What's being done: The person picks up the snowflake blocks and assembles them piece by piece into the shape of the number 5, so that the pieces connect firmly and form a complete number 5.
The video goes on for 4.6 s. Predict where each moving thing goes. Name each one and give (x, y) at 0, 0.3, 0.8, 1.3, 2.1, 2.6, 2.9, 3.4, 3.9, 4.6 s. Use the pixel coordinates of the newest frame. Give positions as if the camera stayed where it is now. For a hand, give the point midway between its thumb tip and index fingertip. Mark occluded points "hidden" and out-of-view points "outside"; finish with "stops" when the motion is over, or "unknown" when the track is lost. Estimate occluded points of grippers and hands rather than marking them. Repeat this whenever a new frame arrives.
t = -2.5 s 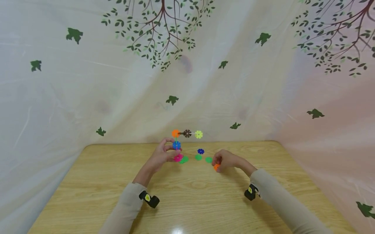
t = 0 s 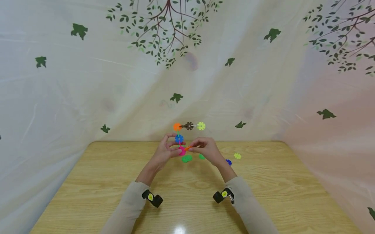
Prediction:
right hand: (190, 148) (189, 148) (191, 149) (193, 151) (191, 151) (195, 153) (204, 155) (212, 159) stops

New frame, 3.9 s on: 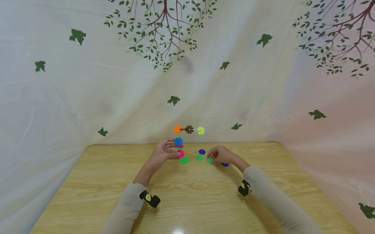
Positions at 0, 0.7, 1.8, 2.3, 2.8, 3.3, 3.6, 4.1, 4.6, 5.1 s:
green snowflake block: (210, 160) (209, 162) (193, 149) (191, 148) stops
right hand: (210, 161) (209, 161) (194, 148) (192, 148) (192, 147) stops

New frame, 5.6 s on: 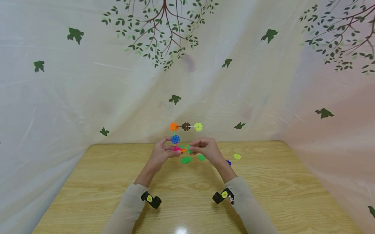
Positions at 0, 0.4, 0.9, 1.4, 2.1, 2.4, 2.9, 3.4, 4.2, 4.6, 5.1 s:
multicolored snowflake block assembly: (175, 139) (175, 138) (176, 138) (176, 139) (175, 142) (174, 145) (172, 147) (167, 145) stops
green snowflake block: (189, 150) (189, 149) (189, 149) (189, 149) (189, 148) (189, 149) (188, 149) (184, 145) stops
left hand: (179, 146) (179, 145) (179, 145) (180, 147) (182, 147) (184, 149) (187, 152) (182, 147) stops
right hand: (190, 147) (190, 147) (190, 147) (189, 146) (190, 145) (189, 146) (188, 146) (194, 146) (226, 158) (227, 163) (226, 163)

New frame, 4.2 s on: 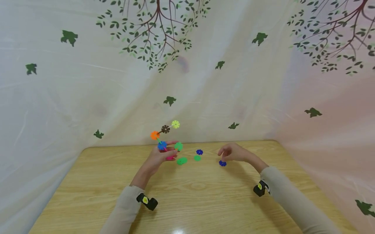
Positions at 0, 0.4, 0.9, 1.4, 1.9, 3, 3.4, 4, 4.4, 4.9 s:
dark blue snowflake block: (223, 163) (222, 162) (221, 163) (221, 165) (206, 161) (184, 146) stops
right hand: (221, 158) (222, 162) (221, 163) (221, 165) (206, 160) (185, 147) stops

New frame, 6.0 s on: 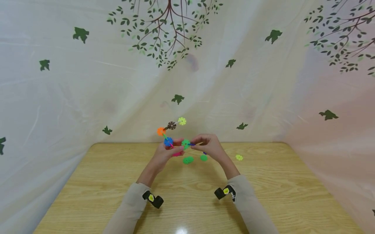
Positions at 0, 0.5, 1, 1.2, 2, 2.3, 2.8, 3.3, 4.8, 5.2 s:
green snowflake block: (204, 158) (204, 158) (204, 158) (204, 158) (203, 157) (203, 158) (204, 160) (202, 160) (193, 147) (192, 147)
right hand: (191, 145) (195, 146) (203, 152) (205, 155) (203, 158) (203, 159) (205, 160) (202, 158) (195, 146) (194, 146)

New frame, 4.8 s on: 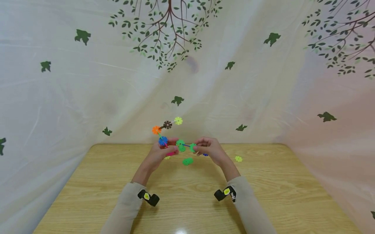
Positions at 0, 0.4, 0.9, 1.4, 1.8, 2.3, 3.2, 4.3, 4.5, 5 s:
multicolored snowflake block assembly: (163, 141) (163, 142) (161, 142) (160, 141) (160, 141) (160, 140) (161, 149) (174, 179) (173, 178) (167, 175)
orange snowflake block: hidden hidden hidden hidden hidden hidden (173, 152) (184, 171) (183, 171) (177, 168)
green snowflake block: (180, 144) (180, 144) (177, 142) (176, 141) (176, 142) (177, 142) (178, 148) (182, 166) (182, 166) (176, 163)
dark blue snowflake block: (186, 146) (185, 146) (184, 144) (183, 144) (183, 144) (184, 144) (184, 149) (185, 161) (185, 158) (179, 156)
green snowflake block: (193, 148) (192, 148) (190, 145) (189, 144) (189, 144) (189, 144) (190, 146) (187, 155) (186, 155) (182, 151)
left hand: (178, 144) (180, 145) (179, 144) (178, 143) (178, 144) (178, 143) (167, 139) (185, 152) (187, 157) (182, 154)
right hand: (194, 147) (193, 147) (191, 145) (191, 145) (191, 145) (191, 145) (191, 147) (187, 154) stops

